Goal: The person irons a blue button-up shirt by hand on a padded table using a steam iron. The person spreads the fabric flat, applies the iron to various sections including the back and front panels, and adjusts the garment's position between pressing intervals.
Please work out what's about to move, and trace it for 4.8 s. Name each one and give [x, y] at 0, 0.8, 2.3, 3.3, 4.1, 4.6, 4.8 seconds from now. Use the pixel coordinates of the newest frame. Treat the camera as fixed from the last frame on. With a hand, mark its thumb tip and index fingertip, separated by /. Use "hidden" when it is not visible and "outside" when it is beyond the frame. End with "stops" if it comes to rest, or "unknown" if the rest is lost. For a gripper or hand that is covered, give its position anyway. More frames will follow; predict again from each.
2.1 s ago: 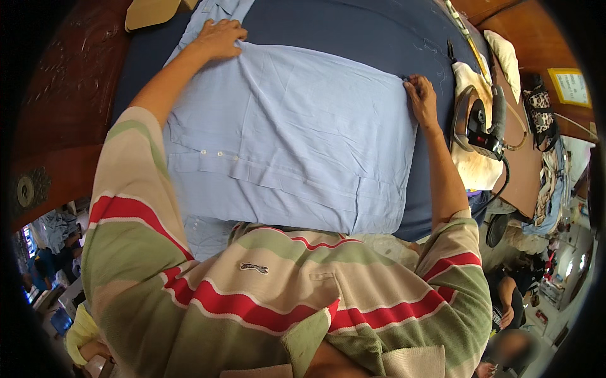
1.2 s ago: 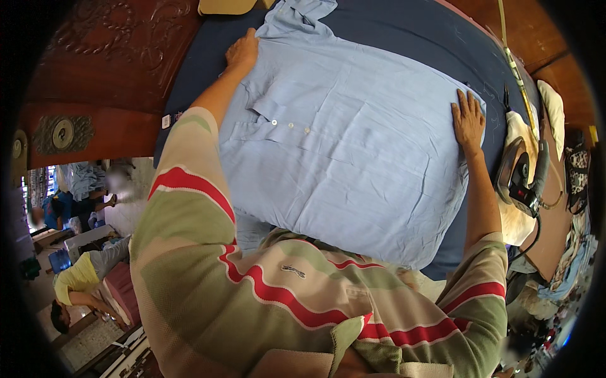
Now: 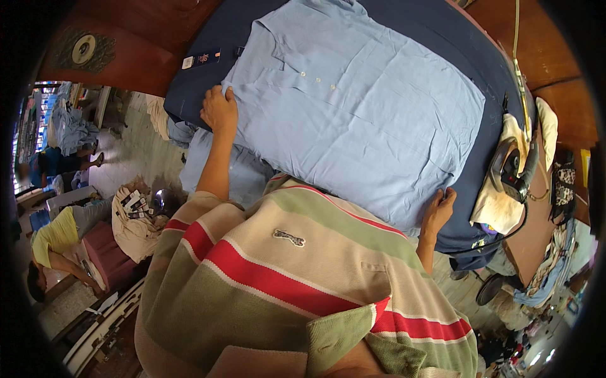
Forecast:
steam iron: [511, 170] [511, 170] [516, 168] [335, 33] [298, 20] [305, 39] [312, 47]
left hand: [232, 90]/[220, 88] [269, 52]/[262, 39] [322, 43]/[321, 23] [291, 9]/[282, 7] [261, 24]/[259, 26] stops
right hand: [441, 192]/[448, 189] [454, 134]/[462, 125] [519, 156]/[538, 152] [319, 14]/[344, 11] [274, 1]/outside [293, 25]/[317, 19] [301, 39]/[323, 31]

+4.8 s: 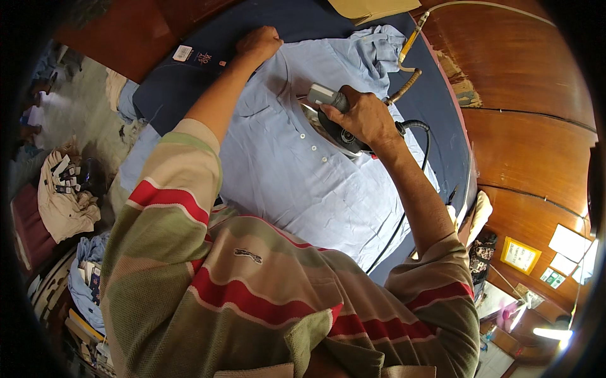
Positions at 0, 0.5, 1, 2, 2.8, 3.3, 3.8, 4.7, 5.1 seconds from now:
light blue button-up shirt: [333, 175] [333, 175] [332, 175] [329, 174] [318, 170] [321, 170] [324, 175] stops
steam iron: [333, 123] [341, 67] [334, 121] [422, 199] [402, 137] [409, 143] [415, 173] [439, 190] [424, 197]
left hand: [281, 41]/[272, 42] [280, 42]/[272, 42] [281, 41]/[273, 40] [375, 87]/[385, 86] [371, 75]/[369, 72] [372, 77]/[368, 73] [373, 105]/[381, 92] [362, 98]/[371, 82] unknown
right hand: [325, 104]/[345, 99] [336, 26]/[353, 32] [323, 109]/[342, 96] [425, 180]/[429, 183] [398, 109]/[405, 109] [406, 114]/[414, 115] [412, 150]/[418, 147] [442, 171]/[445, 169] [423, 181]/[427, 178]

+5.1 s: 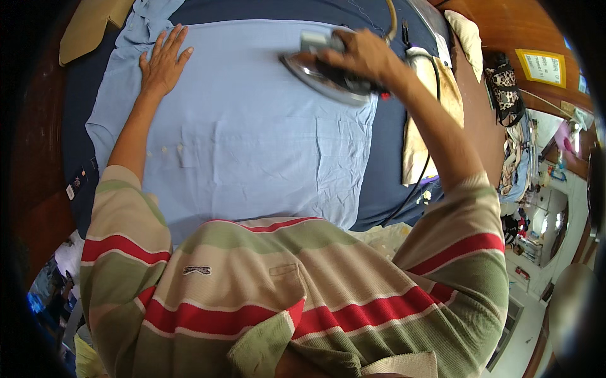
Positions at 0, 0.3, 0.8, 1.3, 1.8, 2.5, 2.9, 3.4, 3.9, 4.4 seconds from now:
light blue button-up shirt: [235, 143] [236, 143] [235, 141] [235, 140] [235, 140] [231, 136] [234, 137] [193, 157] stops
steam iron: [331, 73] [361, 87] [301, 102] [356, 89] [352, 95] [319, 35] [157, 64] [115, 107] [108, 120] [104, 166]
right hand: [322, 54]/[336, 44] [356, 66]/[373, 63] [289, 102]/[305, 81] [349, 65]/[366, 60] [348, 73]/[362, 68] [302, 16]/[313, 3] [123, 61]/[143, 36] [90, 116]/[96, 84] [91, 128]/[95, 102] [98, 180]/[92, 158]

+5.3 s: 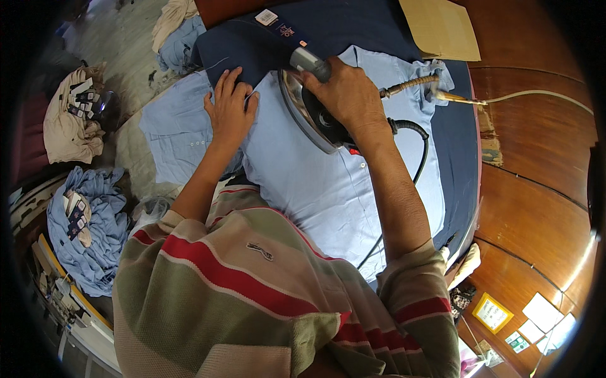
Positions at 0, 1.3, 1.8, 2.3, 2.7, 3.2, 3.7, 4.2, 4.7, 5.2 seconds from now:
light blue button-up shirt: [350, 187] [358, 179] [358, 184] [355, 185] [354, 173] [364, 197] [356, 185] [355, 176] [353, 173] [348, 169]
steam iron: [315, 107] [374, 80] [394, 143] [401, 188] [419, 248] [415, 244] [432, 271] [391, 244] [391, 260] [391, 254]
left hand: [253, 95]/[247, 93] [264, 74]/[257, 70] [294, 88]/[294, 76] [344, 105]/[359, 91] [343, 86]/[357, 72] [326, 275]/[343, 278] [335, 290]/[342, 292] [337, 94]/[331, 81] [320, 81]/[322, 74] [336, 74]/[323, 67]
right hand: [306, 75]/[330, 73] [372, 47]/[385, 47] [392, 139]/[401, 123] [400, 184]/[407, 172] [426, 239]/[433, 230] [418, 241]/[429, 230] [440, 272]/[454, 261] [401, 239]/[411, 230] [397, 262]/[407, 256] [398, 255]/[407, 248]

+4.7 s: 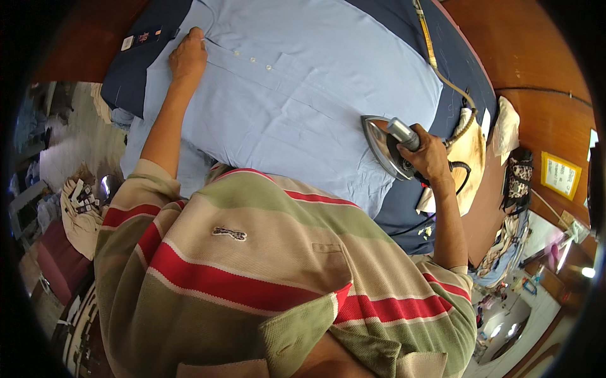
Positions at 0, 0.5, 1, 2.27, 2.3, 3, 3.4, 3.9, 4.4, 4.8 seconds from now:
light blue button-up shirt: [298, 85] [294, 86] [279, 95] [291, 86] [291, 86] [295, 90] [298, 92] [290, 112] [299, 98] [297, 99]
steam iron: [393, 147] [390, 137] [306, 92] [332, 88] [334, 89] [391, 138] [392, 133] [330, 94] [411, 174] [413, 169]
left hand: [201, 41]/[200, 35] [210, 25]/[199, 30] [211, 25]/[200, 30] [225, 32]/[224, 18] [230, 36]/[230, 19] unknown
right hand: [401, 145]/[411, 132] [394, 136]/[404, 123] [309, 78]/[322, 65] [336, 80]/[359, 82] [337, 79]/[359, 80] [395, 151]/[404, 138] [395, 146]/[408, 135] [327, 90]/[335, 75] [429, 165]/[431, 175] [423, 160]/[430, 168]

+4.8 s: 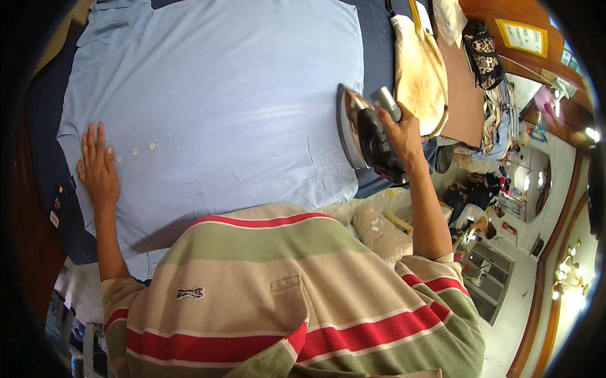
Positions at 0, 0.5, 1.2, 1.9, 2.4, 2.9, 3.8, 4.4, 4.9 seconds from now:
light blue button-up shirt: [213, 128] [212, 123] [210, 116] [211, 118] [208, 126] [216, 87] [219, 75] [175, 106] [184, 99]
steam iron: [369, 132] [281, 66] [372, 93] [439, 78] [439, 94] [439, 94] [428, 66] [200, 189] [220, 297]
right hand: [376, 109]/[387, 107] [243, 31]/[261, 14] [326, 41]/[334, 29] [435, 39]/[442, 38] [351, 10]/[361, 5] [364, 27]/[377, 14] [435, 57]/[440, 51] [202, 101]/[192, 62] [224, 182]/[204, 154]

